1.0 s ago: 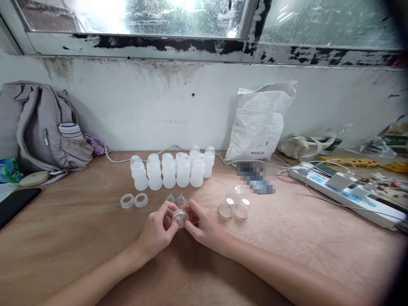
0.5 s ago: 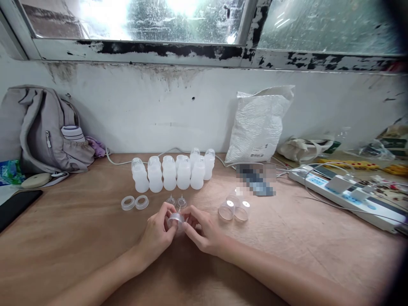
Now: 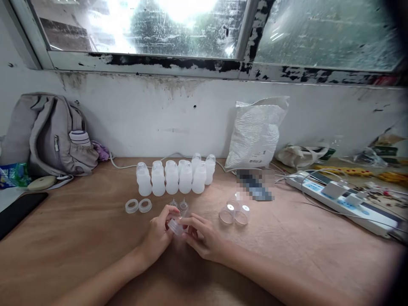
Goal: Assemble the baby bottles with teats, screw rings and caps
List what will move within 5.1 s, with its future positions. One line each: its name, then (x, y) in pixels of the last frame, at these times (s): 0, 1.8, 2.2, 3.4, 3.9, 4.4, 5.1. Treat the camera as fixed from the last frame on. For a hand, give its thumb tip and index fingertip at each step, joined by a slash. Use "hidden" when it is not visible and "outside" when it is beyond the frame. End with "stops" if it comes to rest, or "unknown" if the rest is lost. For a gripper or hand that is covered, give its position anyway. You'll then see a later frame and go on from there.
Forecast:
white screw ring: (175, 227) (170, 223) (171, 217) (193, 207) (193, 208) (200, 202) (202, 208)
clear silicone teat: (180, 223) (174, 218) (171, 210) (194, 203) (194, 205) (203, 197) (207, 204)
frosted baby bottle: hidden (190, 131) (196, 230) (192, 219) (192, 220) (193, 222) (185, 226)
left hand: (179, 223)/(179, 216) (176, 220)/(178, 216) (174, 224)/(176, 207) (195, 215)/(191, 199) (192, 214)/(195, 200) (203, 233)/(203, 220) (186, 217)/(200, 234)
right hand: (185, 237)/(179, 224) (193, 126)/(192, 116) (195, 215)/(193, 199) (190, 237)/(186, 217) (191, 235)/(192, 204) (200, 208)/(197, 202) (214, 204)/(210, 202)

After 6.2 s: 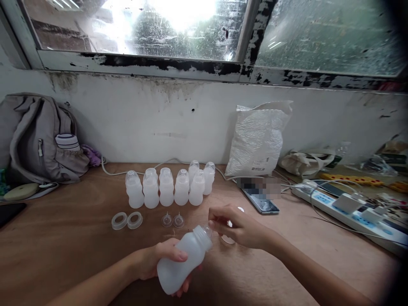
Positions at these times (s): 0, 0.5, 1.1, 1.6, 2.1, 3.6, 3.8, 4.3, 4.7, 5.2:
white screw ring: (203, 238) (200, 234) (217, 237) (203, 220) (178, 224) (197, 289) (198, 289) (185, 248) (206, 104) (174, 161)
clear silicone teat: (208, 231) (205, 224) (223, 225) (209, 214) (181, 214) hidden hidden (196, 246) hidden hidden
frosted baby bottle: (182, 262) (183, 262) (203, 279) (194, 240) (171, 253) (171, 292) (171, 293) (163, 250) (181, 116) (174, 169)
clear dome cap: (238, 216) (238, 216) (238, 216) (238, 216) (242, 212) (208, 288) (209, 288) (197, 249) (220, 101) (175, 156)
left hand: (186, 256)/(200, 268) (186, 259)/(202, 262) (222, 293)/(223, 278) (205, 249)/(195, 219) (181, 243)/(182, 237) (168, 275)/(172, 286) (170, 276)/(173, 287) (157, 236)/(158, 235) (146, 224)/(154, 229) (152, 231)/(156, 236)
right hand: (209, 223)/(222, 232) (208, 226)/(204, 220) (213, 246)/(192, 220) (191, 221)/(191, 216) (238, 214)/(236, 207) (197, 258)/(193, 273) (195, 258)/(193, 270) (197, 254)/(191, 239) (207, 102)/(207, 94) (173, 159)/(175, 152)

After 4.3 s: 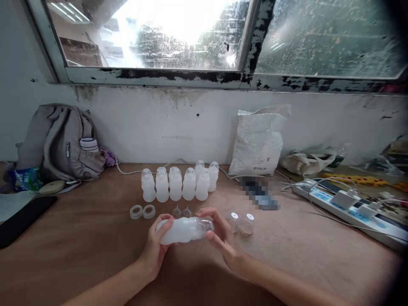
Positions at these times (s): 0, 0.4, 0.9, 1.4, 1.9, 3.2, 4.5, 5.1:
white screw ring: (195, 228) (211, 115) (183, 161) hidden hidden (188, 166) stops
frosted baby bottle: (177, 230) (192, 124) (182, 168) (184, 171) stops
clear dome cap: (205, 227) (222, 113) (183, 156) (184, 162) (186, 162) stops
white screw ring: (149, 212) (149, 212) (149, 212) (149, 212) (149, 211) (174, 221) (190, 228) (191, 226)
clear silicone teat: (187, 212) (187, 212) (187, 212) (187, 212) (187, 212) (187, 217) (191, 229) (192, 230)
left hand: (172, 219)/(172, 220) (162, 211)/(169, 216) (168, 217)/(170, 221) (177, 225)/(176, 230) (148, 216)/(150, 205) (173, 230)/(178, 211) (187, 213)/(188, 213) (192, 232)/(193, 225)
right hand: (205, 230)/(200, 221) (212, 114)/(212, 107) (182, 159)/(183, 153) (182, 167)/(182, 161) (186, 166)/(185, 161) (190, 221)/(188, 217) (197, 225)/(193, 221) (199, 234)/(193, 224)

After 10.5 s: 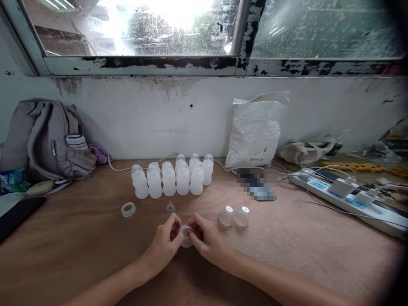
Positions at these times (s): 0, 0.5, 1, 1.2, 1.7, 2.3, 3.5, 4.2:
left hand: (185, 230)/(183, 233) (184, 237)/(184, 229) (183, 238)/(183, 233) (183, 237)/(183, 231) (179, 243)/(187, 236) (187, 226)/(182, 222) (171, 148)/(169, 153) (166, 148)/(163, 149)
right hand: (190, 232)/(190, 233) (192, 237)/(189, 230) (191, 241)/(187, 233) (191, 241)/(184, 233) (195, 252)/(184, 241) (192, 221)/(193, 223) (187, 232)/(186, 230) (189, 233)/(187, 230)

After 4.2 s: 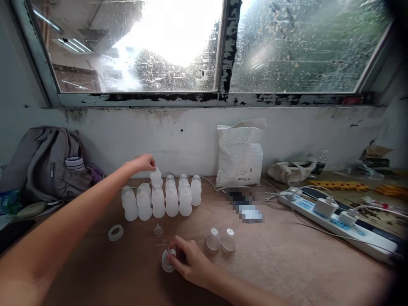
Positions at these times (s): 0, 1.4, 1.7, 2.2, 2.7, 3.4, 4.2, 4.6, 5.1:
white screw ring: (169, 261) (184, 219) (185, 218) (184, 222) (183, 228) (182, 228) (183, 230) (184, 234) (187, 237)
clear silicone teat: (170, 254) (189, 212) (189, 213) (188, 215) (186, 220) (186, 219) (187, 221) (190, 225) (193, 231)
frosted baby bottle: (156, 178) (174, 238) (175, 237) (180, 253) (179, 256) (174, 257) (167, 256) (168, 258) (168, 260)
left hand: (155, 169)/(153, 171) (178, 219)/(171, 223) (178, 242)/(176, 214) (190, 266)/(183, 259) (188, 271)/(182, 263) (177, 272)/(181, 266) (162, 268)/(177, 262) (163, 269)/(178, 265) (164, 271)/(175, 271)
right hand: (171, 258)/(170, 254) (191, 212)/(189, 215) (192, 211)/(191, 214) (189, 212)/(189, 216) (185, 218)/(183, 219) (191, 219)/(182, 214) (189, 226)/(183, 218) (190, 229)/(186, 224) (197, 237)/(190, 228)

